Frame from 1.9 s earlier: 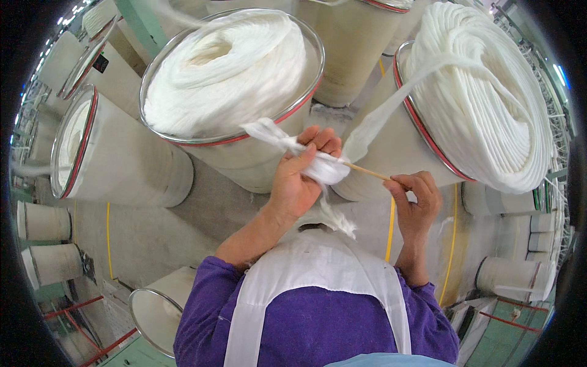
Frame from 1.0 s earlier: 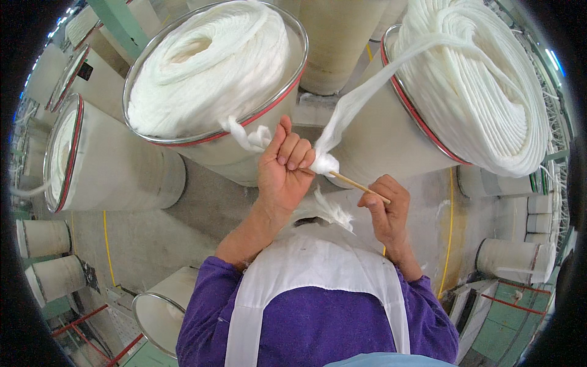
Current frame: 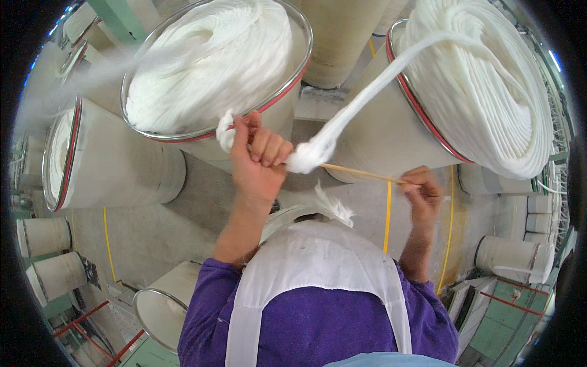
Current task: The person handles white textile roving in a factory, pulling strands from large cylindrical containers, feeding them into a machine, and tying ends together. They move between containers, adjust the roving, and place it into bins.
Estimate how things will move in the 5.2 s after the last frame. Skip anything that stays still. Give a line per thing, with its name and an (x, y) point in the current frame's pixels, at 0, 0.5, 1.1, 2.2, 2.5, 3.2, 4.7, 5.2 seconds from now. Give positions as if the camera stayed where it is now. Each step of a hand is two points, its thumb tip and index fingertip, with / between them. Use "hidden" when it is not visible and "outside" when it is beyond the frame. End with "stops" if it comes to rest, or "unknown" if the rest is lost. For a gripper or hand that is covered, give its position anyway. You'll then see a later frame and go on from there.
thin wooden stick: (365, 173) (337, 199) (397, 230) hidden hidden hidden hidden hidden
white roving tail end: (227, 133) (230, 136) (247, 158) hidden hidden hidden hidden hidden
long white roving strand: (365, 95) (370, 103) (377, 122) hidden hidden hidden hidden hidden
left hand: (236, 118)/(255, 117) (249, 124)/(267, 131) (297, 180)/(303, 186) (407, 149)/(414, 152) (421, 131)/(425, 132) (385, 96)/(380, 97) outside outside
right hand: (400, 189)/(405, 184) (358, 142)/(335, 145) (412, 211)/(405, 190) (422, 152)/(420, 151) (445, 150)/(441, 151) (445, 64)/(442, 71) outside outside

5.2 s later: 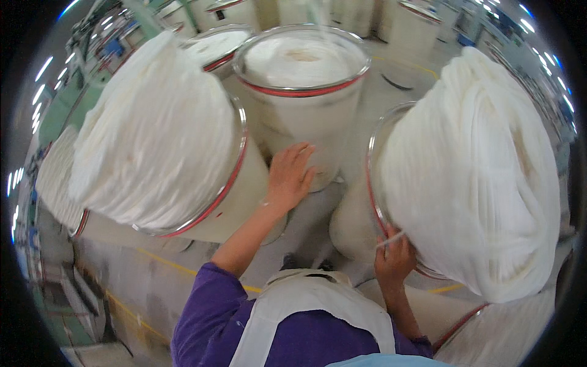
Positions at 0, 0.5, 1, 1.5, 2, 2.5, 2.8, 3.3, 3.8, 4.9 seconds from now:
red-rimmed can heaped with white roving: (440, 188) (412, 159) (417, 148) (402, 137) (383, 68) stops
red-rimmed can heaped with white roving: (179, 151) (148, 162) (155, 154) (155, 173) (178, 66) stops
coiled bundle of white roving: (301, 61) (301, 61) (301, 61) (301, 61) (301, 61) (293, 59) (297, 65) (306, 69) (310, 73) (329, 70)
left hand: (312, 170)/(310, 150) (231, 202)/(222, 200) (138, 226)/(141, 229) (146, 246)/(140, 247) (243, 79)/(242, 76) (266, 104)/(271, 108) (269, 88)/(277, 87) (274, 75)/(280, 72) (282, 71)/(285, 72) (315, 93)/(325, 89)
right hand: (382, 241)/(391, 232) (374, 143)/(377, 131) (384, 132)/(385, 121) (350, 144)/(353, 132) (316, 110)/(318, 103) (315, 99)/(329, 93) (302, 110)/(318, 111) (289, 107)/(291, 118) (294, 126)/(296, 130) (288, 101)/(295, 109)

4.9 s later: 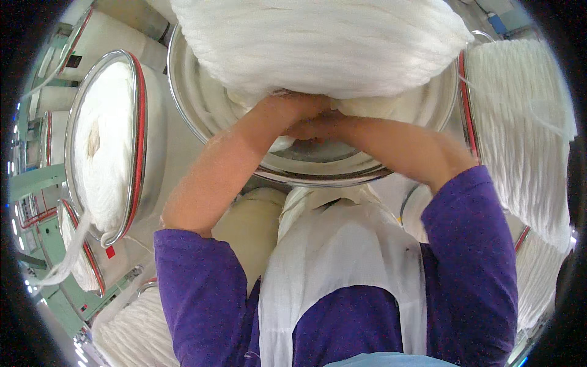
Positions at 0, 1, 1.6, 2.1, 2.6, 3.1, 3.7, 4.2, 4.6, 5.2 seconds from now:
coiled bundle of white roving: (321, 44) (310, 45) (293, 44) (292, 51) (308, 17) (304, 8) (315, 31) (278, 44) (280, 44) (266, 36)
left hand: (327, 104)/(328, 80) (292, 108)/(298, 96) (318, 176)/(316, 147) (334, 133)/(330, 109) (353, 115)/(336, 77) (354, 104)/(343, 68) (330, 105)/(324, 77) (258, 121)/(258, 93) (291, 190)/(294, 158) (333, 157)/(330, 131)
right hand: (282, 133)/(296, 133) (386, 186)/(397, 164) (301, 164)/(303, 132) (301, 160)/(300, 122) (276, 159)/(260, 146) (307, 143)/(302, 136) (361, 165)/(358, 148) (349, 202)/(349, 182) (309, 163)/(303, 141) (285, 147)/(286, 141)

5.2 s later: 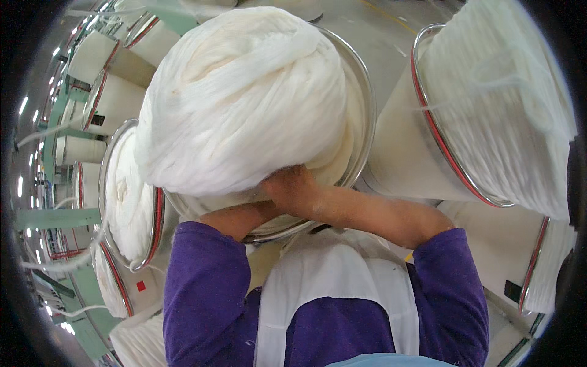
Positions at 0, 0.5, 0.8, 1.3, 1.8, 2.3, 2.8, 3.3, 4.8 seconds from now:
coiled bundle of white roving: (240, 103) (234, 121) (242, 117) (238, 117) (237, 114) (249, 105) (308, 159) stops
long white roving strand: hidden hidden hidden hidden hidden hidden (557, 133) (530, 59) (443, 136)
left hand: (319, 193)/(316, 171) (274, 166)/(264, 140) (275, 158)/(268, 135) (270, 157)/(262, 137) (282, 186)/(279, 163) (291, 215)/(297, 201) (529, 107)/(542, 80) unknown
right hand: (268, 190)/(270, 185) (287, 223)/(289, 215) (272, 215)/(269, 205) (401, 213)/(397, 199) (404, 222)/(406, 207) (470, 127)/(481, 99) (468, 245)/(460, 220) (483, 247)/(482, 230) (398, 219)/(386, 191)

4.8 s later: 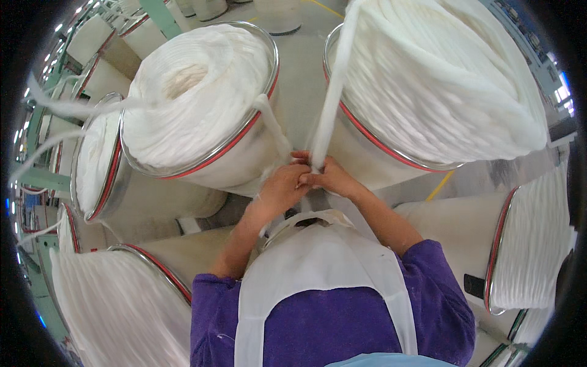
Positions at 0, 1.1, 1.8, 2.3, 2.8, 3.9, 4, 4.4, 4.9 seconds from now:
long white roving strand: (334, 92) (348, 73) (348, 73) (348, 73) (348, 73) (377, 99) (378, 98) (379, 86) (378, 73)
left hand: (309, 188)/(308, 176) (278, 138)/(275, 128) (301, 141)/(313, 147) (287, 144)/(299, 147) (287, 152)/(297, 152) (299, 153)/(309, 155) (299, 144)/(309, 145) (298, 138)/(308, 136) (300, 119)/(307, 106)
right hand: (301, 177)/(295, 155) (355, 181)/(347, 185) (312, 205)/(306, 199) (344, 218)/(343, 226) (351, 222)/(352, 218) (324, 146)/(322, 150) (317, 154)/(319, 150) (324, 145)/(327, 137) (330, 142)/(329, 148)

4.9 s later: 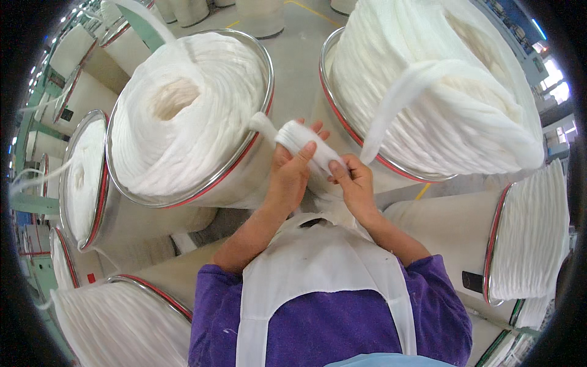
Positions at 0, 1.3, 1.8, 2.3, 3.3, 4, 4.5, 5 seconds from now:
thin wooden stick: hidden hidden (346, 225) (330, 165) (361, 160) (359, 167) (353, 178) (354, 187)
long white roving strand: (394, 101) (372, 136) (349, 150) (362, 123) (352, 111) (370, 105) (365, 109) (352, 117)
left hand: (302, 142)/(307, 126) (295, 141)/(300, 122) (267, 136)/(275, 119) (285, 128)/(297, 118) (293, 140)/(295, 120) (286, 133)/(296, 113) (272, 129)/(282, 118) (255, 133)/(276, 130)
right hand: (334, 163)/(331, 167) (269, 228)/(262, 217) (364, 235)/(354, 229) (329, 199)/(329, 185) (385, 170)/(391, 163) (376, 174)/(382, 170) (367, 188)/(373, 181) (376, 197)/(380, 195)

